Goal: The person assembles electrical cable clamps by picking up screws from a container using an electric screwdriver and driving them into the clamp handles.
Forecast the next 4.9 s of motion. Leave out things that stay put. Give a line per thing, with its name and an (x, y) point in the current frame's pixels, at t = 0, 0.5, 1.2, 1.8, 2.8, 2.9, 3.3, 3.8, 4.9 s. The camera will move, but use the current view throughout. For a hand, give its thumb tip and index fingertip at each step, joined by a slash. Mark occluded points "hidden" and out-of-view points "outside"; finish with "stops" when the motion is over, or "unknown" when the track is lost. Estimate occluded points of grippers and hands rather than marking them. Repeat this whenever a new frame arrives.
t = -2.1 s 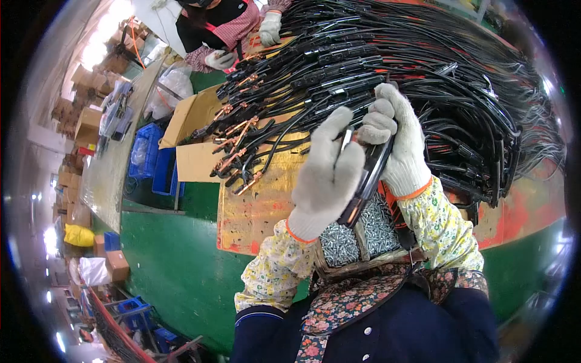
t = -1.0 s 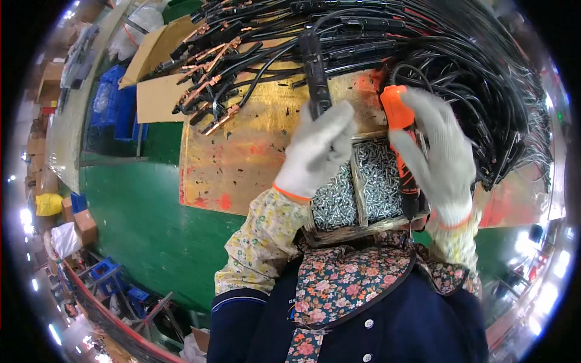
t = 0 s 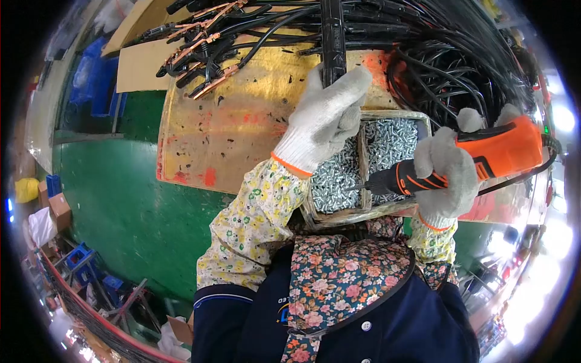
orange electric screwdriver: (458, 163) (461, 156) (462, 94) (508, 132) (492, 167) (487, 169) (487, 175) (510, 114) (498, 20)
black cable clamp: (334, 59) (335, 55) (337, 51) (338, 47) (345, 47) (346, 47) (346, 49) stops
left hand: (364, 70)/(353, 88) (363, 68)/(355, 77) (288, 50)/(348, 70) (308, 55)/(356, 85) (353, 62)/(358, 78) (362, 66)/(360, 74) (372, 79)/(357, 80) (378, 97)/(355, 73) (381, 99)/(347, 72)
right hand: (441, 151)/(471, 108) (476, 138)/(493, 108) (495, 65)/(488, 53) unknown

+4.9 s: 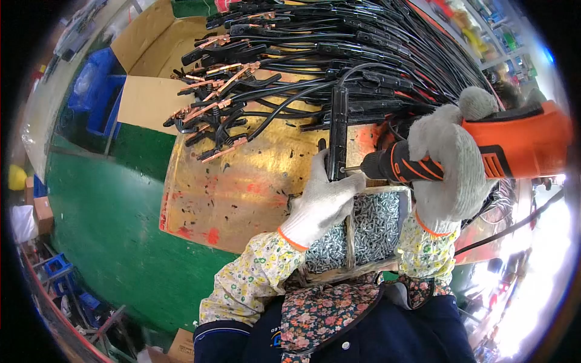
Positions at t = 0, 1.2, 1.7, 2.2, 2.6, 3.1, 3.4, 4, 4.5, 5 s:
orange electric screwdriver: (468, 152) (490, 293) (489, 275) (396, 200) (401, 202) stops
black cable clamp: (338, 138) (536, 216) hidden hidden hidden hidden hidden hidden hidden hidden
black cable clamp: (224, 149) (224, 149) (224, 149) (224, 149) (235, 140) (208, 110) (270, 142) (335, 171) (427, 205) (434, 185)
left hand: (364, 184)/(339, 154) (538, 242)/(535, 224) (487, 244)/(499, 215) (252, 172)/(242, 157) (238, 126)/(222, 122) (206, 117)/(194, 103) (218, 151)/(208, 125) (331, 148)/(312, 132) (434, 181)/(420, 145) (424, 185)/(441, 157)
right hand: (444, 130)/(457, 90) (498, 295)/(509, 291) (503, 276)/(505, 262) (390, 205)/(416, 174) (407, 92)/(402, 74) (349, 100)/(338, 85) (330, 139)/(321, 110) (377, 149)/(380, 140) (481, 124)/(470, 113) (478, 114)/(469, 110)

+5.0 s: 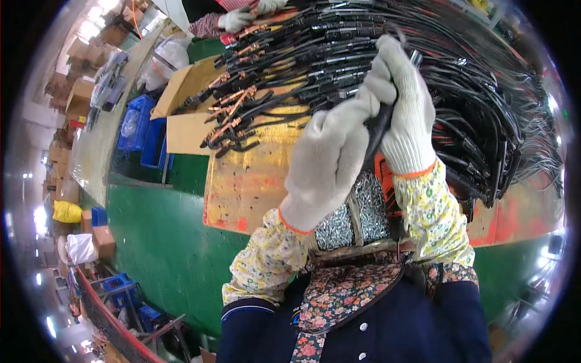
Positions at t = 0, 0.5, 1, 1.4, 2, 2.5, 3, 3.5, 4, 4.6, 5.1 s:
orange electric screwdriver: (385, 181) (381, 169) (413, 168) (378, 192) (407, 182) (401, 181) (386, 179) (391, 176) (421, 150) (391, 123) (399, 122)
black cable clamp: (377, 132) (308, 133) (304, 133) (307, 132) (306, 130) (307, 130) (307, 128) (307, 129) (306, 133) (306, 133) (304, 128)
left hand: (367, 135)/(365, 102) (325, 148)/(323, 138) (309, 139)/(320, 146) (325, 150)/(319, 144) (324, 148)/(321, 139) (322, 146)/(320, 142) (322, 146)/(321, 144) (320, 142)/(321, 143) (282, 139)/(325, 163) (274, 142)/(318, 148) (302, 132)/(326, 148)
right hand: (390, 46)/(382, 48) (385, 191)/(399, 155) (444, 142)/(447, 100) (383, 192)/(400, 139) (427, 164)/(448, 121) (412, 172)/(414, 144) (396, 174)/(401, 142) (399, 170)/(425, 122) (447, 120)/(450, 97) (417, 93)/(434, 73) (432, 98)/(447, 64)

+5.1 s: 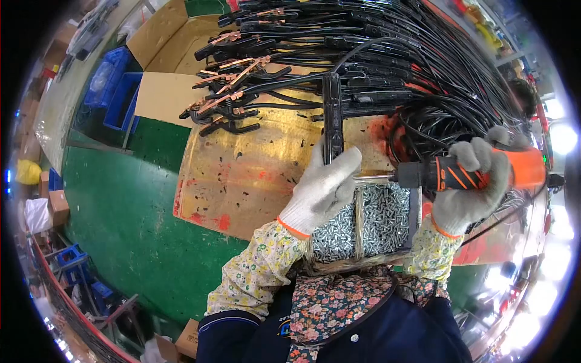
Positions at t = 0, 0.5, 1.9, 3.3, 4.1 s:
orange electric screwdriver: (470, 172) (465, 185) (484, 224) (487, 198) (475, 167)
black cable clamp: (333, 127) (336, 130) (349, 140) (347, 135) (346, 135)
left hand: (340, 135)/(354, 156) (311, 137)/(352, 173) (364, 172)/(353, 148) (369, 179)/(353, 151) (369, 179)/(352, 151)
right hand: (503, 164)/(518, 138) (478, 173)/(504, 127) (484, 220)/(497, 194) (502, 185)/(506, 166) (504, 156)/(507, 134)

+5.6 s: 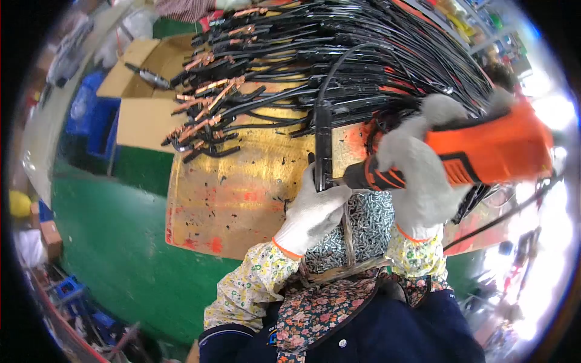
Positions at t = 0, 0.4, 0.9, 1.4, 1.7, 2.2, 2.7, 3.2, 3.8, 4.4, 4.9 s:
orange electric screwdriver: (449, 159) (508, 249) (487, 282) (495, 236) (405, 199) (396, 204) stops
black cable clamp: (323, 152) (358, 161) (532, 172) hidden hidden hidden hidden hidden hidden hidden hidden
black cable clamp: (211, 152) (211, 152) (211, 152) (211, 152) (211, 152) (214, 163) (218, 105) (228, 130) (338, 142) (383, 164) (413, 174)
left hand: (346, 191)/(329, 165) (378, 218)/(367, 179) (537, 213)/(519, 164) (461, 211)/(468, 178) (275, 185)/(269, 165) (217, 169)/(213, 166) (208, 105)/(209, 91) (197, 138)/(193, 117) (282, 153)/(293, 119) (368, 156)/(370, 177) (399, 177)/(412, 151)
right hand: (397, 148)/(432, 92) (508, 249)/(528, 221) (498, 280)/(505, 277) (502, 231)/(507, 211) (395, 199)/(425, 161) (396, 136)/(393, 108) (372, 114)/(366, 91) (292, 135)/(273, 109) (378, 143)/(388, 120) (434, 154)/(425, 123) (451, 103)/(444, 100)

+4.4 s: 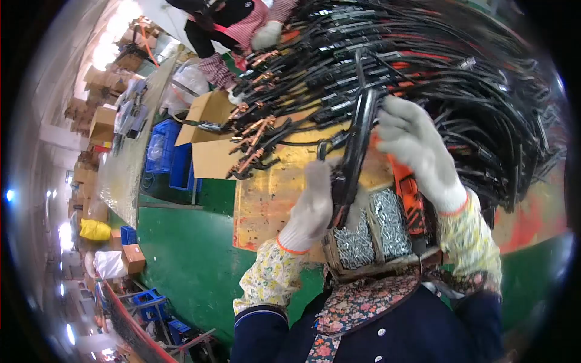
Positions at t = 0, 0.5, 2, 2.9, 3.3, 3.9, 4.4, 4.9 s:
orange electric screwdriver: (409, 195) (409, 195) (407, 189) (431, 183) (399, 171) (385, 199) (346, 181) (419, 181)
black cable clamp: (354, 159) (389, 161) (320, 155) (329, 159) (323, 160) (327, 157) stops
left hand: (316, 156)/(359, 173) (374, 167)/(375, 140) (339, 173)/(338, 157) (314, 168)/(335, 164) (297, 172)/(339, 172) (304, 171)/(340, 166) (308, 170)/(345, 178) (307, 167)/(343, 178)
right hand: (394, 137)/(391, 109) (402, 79)/(398, 79) (385, 190)/(391, 171) (458, 163)/(481, 118) (420, 155)/(452, 103) (402, 194)/(466, 132) (363, 183)/(396, 111) (402, 179)/(418, 139)

